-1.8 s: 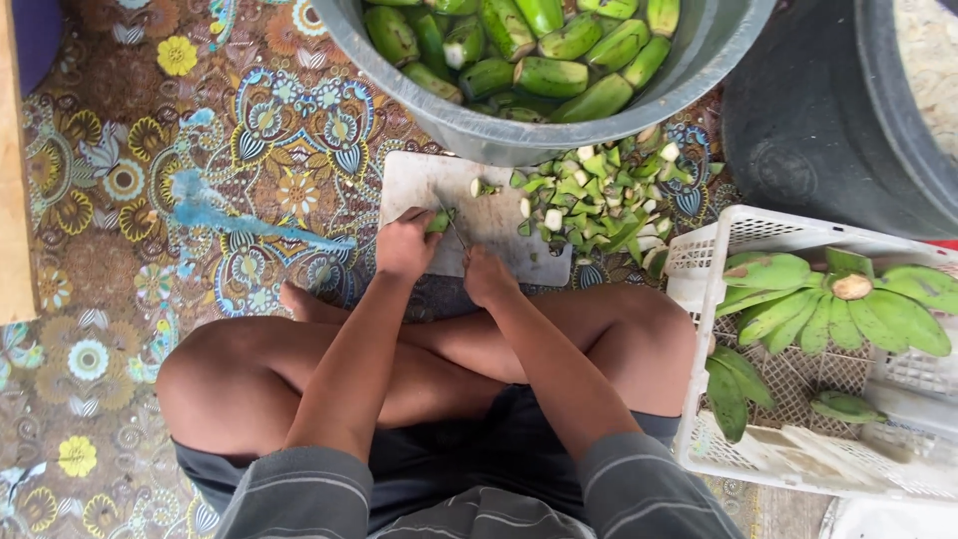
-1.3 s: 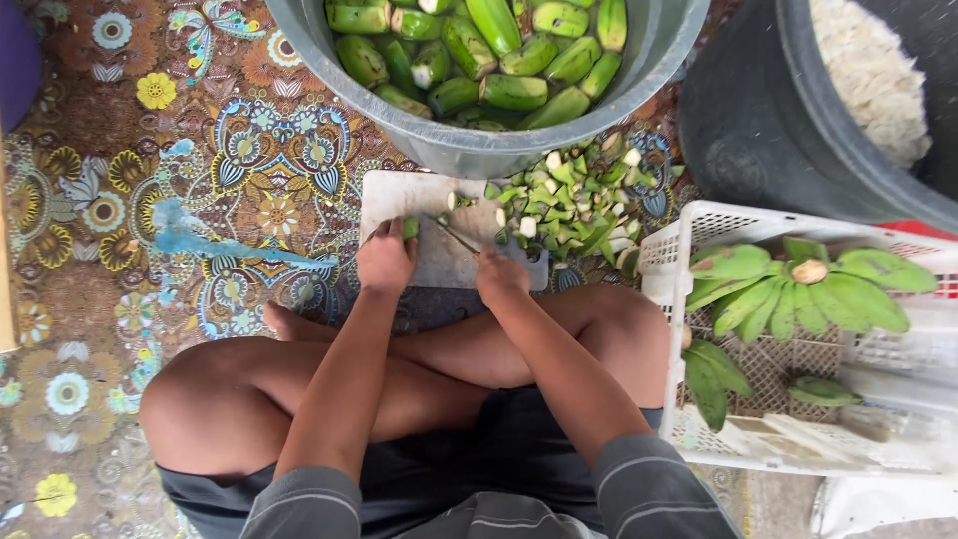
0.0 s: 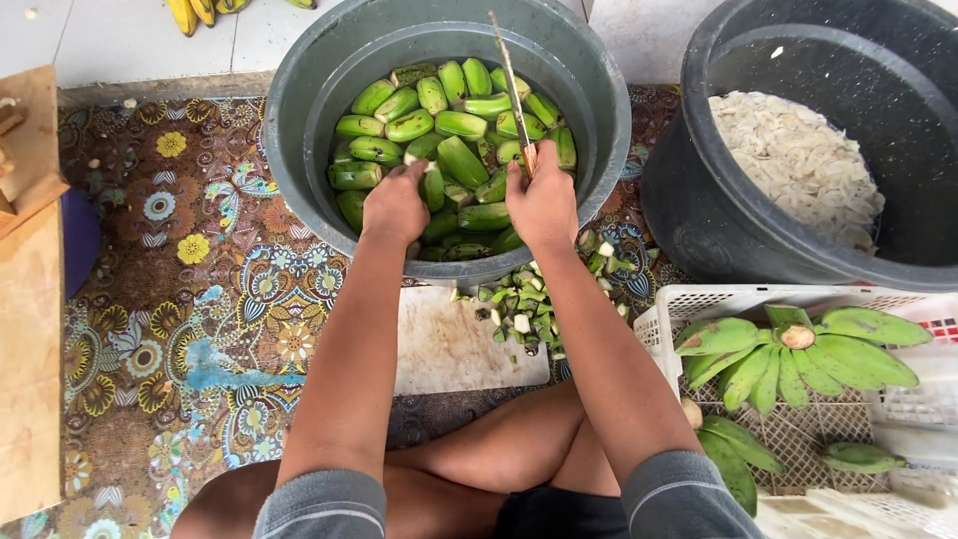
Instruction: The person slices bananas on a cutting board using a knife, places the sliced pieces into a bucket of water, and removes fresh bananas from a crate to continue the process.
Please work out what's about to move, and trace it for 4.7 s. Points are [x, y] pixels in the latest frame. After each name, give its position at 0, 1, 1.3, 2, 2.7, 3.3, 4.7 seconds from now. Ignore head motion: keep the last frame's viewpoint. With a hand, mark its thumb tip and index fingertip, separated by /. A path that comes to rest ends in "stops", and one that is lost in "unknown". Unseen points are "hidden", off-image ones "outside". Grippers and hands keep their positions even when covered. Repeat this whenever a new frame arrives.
kitchen knife: [515, 99] [508, 106] [559, 108] outside [881, 411] [868, 406] [774, 371]
green banana: [730, 473] [730, 473] [730, 473] [730, 473] [728, 456] [709, 441] [728, 435]
green banana with stalk: [742, 443] [742, 443] [742, 443] [742, 443] [742, 443] [734, 434] [742, 423]
left hand: [420, 207]/[423, 168] [424, 229]/[413, 233] [425, 220]/[412, 228] [642, 242]/[637, 245] [741, 484]/[745, 475] [739, 472]/[695, 416] [745, 466]/[731, 424]
right hand: [518, 165]/[530, 163] [514, 173]/[527, 170] [541, 178]/[549, 176] [891, 438]/[902, 452] [816, 424]/[829, 435] [812, 427]/[813, 437] [779, 415]/[784, 431]

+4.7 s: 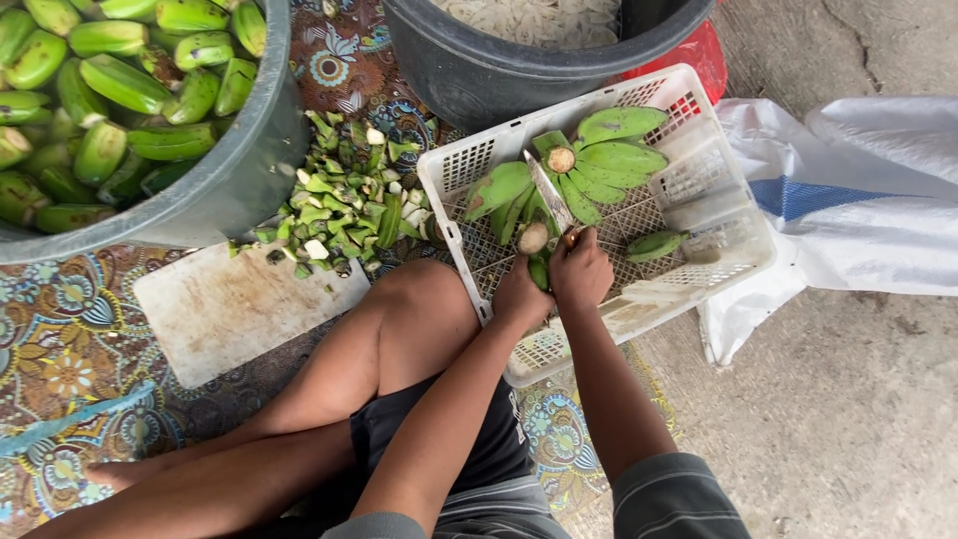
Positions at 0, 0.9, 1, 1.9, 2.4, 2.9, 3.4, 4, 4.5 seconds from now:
kitchen knife: [552, 199] [555, 205] [567, 204] [566, 216] [574, 195] [676, 144] [642, 166] [583, 196] [590, 187]
green banana: [536, 273] [544, 286] [545, 286] [542, 285] [532, 311] [498, 358] [550, 267] [539, 291] [551, 289]
green banana with stalk: [545, 258] [556, 274] [559, 282] [568, 298] [576, 288] [668, 217] [619, 256] [589, 248] [578, 235]
left hand: [548, 294]/[532, 262] [568, 299]/[557, 280] [568, 297]/[556, 277] [561, 293]/[552, 272] [560, 297]/[552, 295] [526, 374]/[541, 358] [582, 212]/[567, 225] [578, 236]/[560, 246] [578, 216]/[564, 231]
right hand: [566, 237]/[574, 250] [539, 229]/[576, 244] [552, 229]/[580, 251] [555, 232]/[564, 270] [560, 219]/[568, 258] [655, 152]/[674, 202] [619, 188]/[625, 229] [577, 204]/[602, 234] [580, 187]/[605, 209]

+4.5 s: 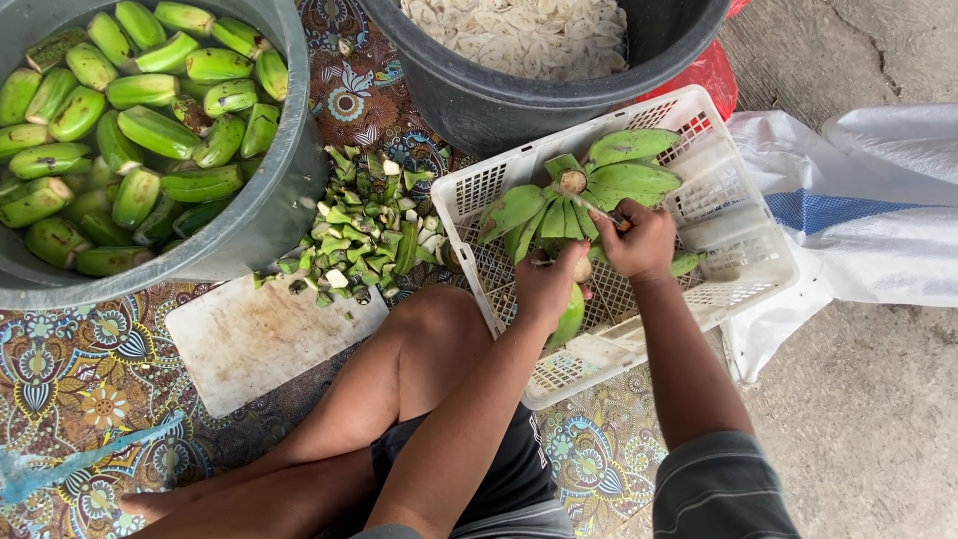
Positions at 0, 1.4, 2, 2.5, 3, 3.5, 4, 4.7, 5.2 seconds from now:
kitchen knife: [602, 211] [342, 283] [227, 334] [240, 334] [239, 331] [244, 328] [246, 327] [255, 328] [260, 327]
green banana: [567, 314] [243, 354] [238, 337] [242, 334] stops
green banana with stalk: [593, 258] [557, 311] stops
left hand: [591, 243]/[578, 256] [255, 370]/[235, 353] [248, 348]/[225, 333] [255, 341]/[233, 328] stops
right hand: [592, 212]/[618, 232] [374, 290]/[388, 288] [253, 358]/[275, 348] [270, 355]/[288, 349] [271, 356]/[287, 351] [271, 353]/[291, 345] [275, 351]/[294, 348] [281, 355]/[300, 347] [280, 347]/[298, 341]

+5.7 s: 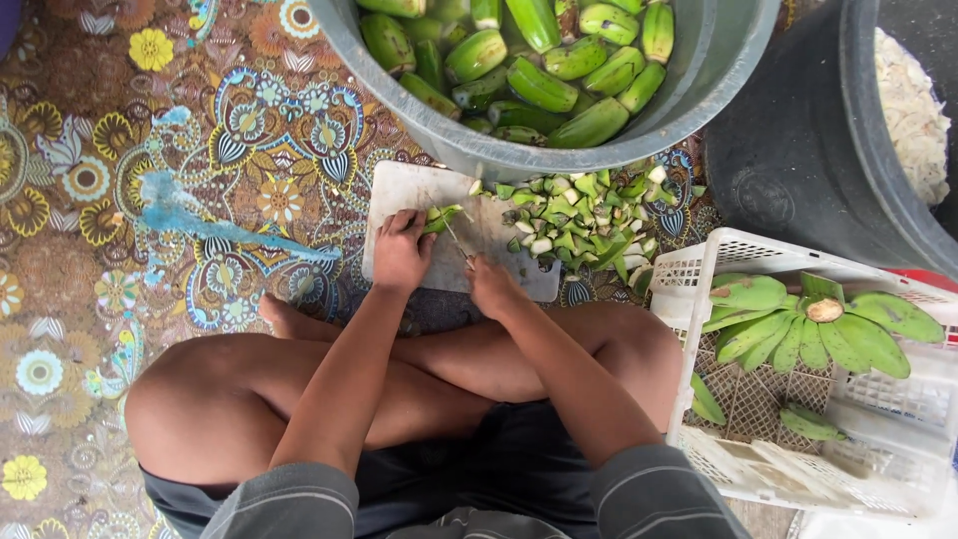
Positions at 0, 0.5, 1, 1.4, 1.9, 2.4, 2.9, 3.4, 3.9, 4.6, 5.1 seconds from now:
kitchen knife: [454, 237] [455, 237] [475, 229] [457, 220] [456, 220] [455, 222] [456, 218] [453, 216] [457, 227] [520, 230] [616, 269]
left hand: [434, 236]/[424, 214] [433, 236]/[422, 213] [400, 221]/[353, 225] [414, 238]/[408, 210] [433, 231]/[433, 205] [434, 232]/[432, 207] [435, 232]/[435, 208] [436, 231]/[435, 207] [436, 231]/[434, 205] [432, 240]/[415, 208] [447, 235]/[430, 208]
right hand: [458, 274]/[468, 277] [462, 250]/[463, 258] [486, 260]/[502, 244] [467, 260]/[481, 260] [468, 261]/[479, 262] [466, 261]/[476, 264] [464, 261]/[475, 267] [462, 253]/[471, 261] [467, 264]/[479, 272] [525, 265]/[536, 269] [595, 304]/[635, 294]

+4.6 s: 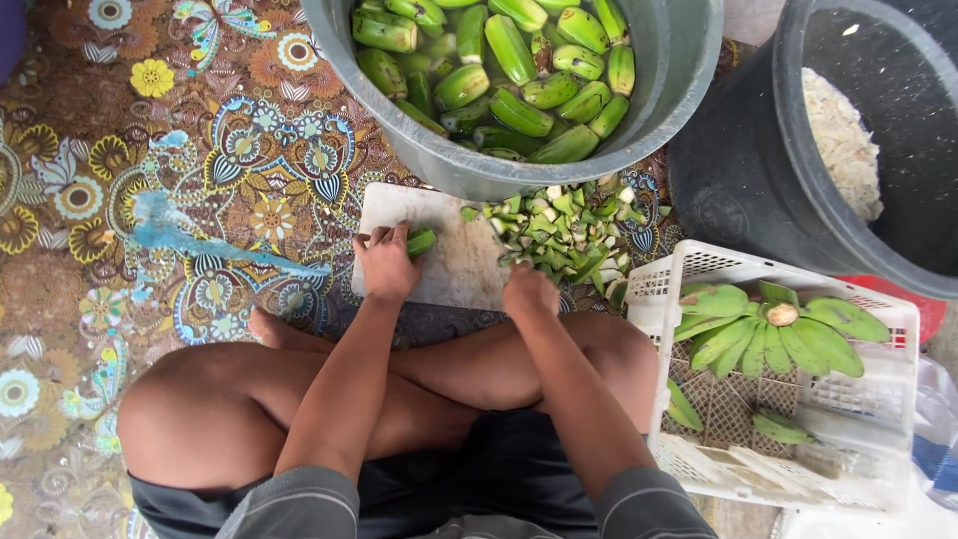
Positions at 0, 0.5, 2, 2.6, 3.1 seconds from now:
kitchen knife: [503, 246] [592, 274] outside [740, 89] [807, 397]
green banana: [415, 244] [422, 237] [498, 78] hidden hidden
left hand: [420, 256]/[404, 226] [436, 246]/[421, 220] [505, 118]/[527, 78] [576, 79]/[562, 83] [743, 374]/[743, 372]
right hand: [508, 278]/[519, 283] [574, 305]/[610, 298] [583, 80]/[605, 83] [687, 136]/[694, 147] [763, 404]/[750, 425]

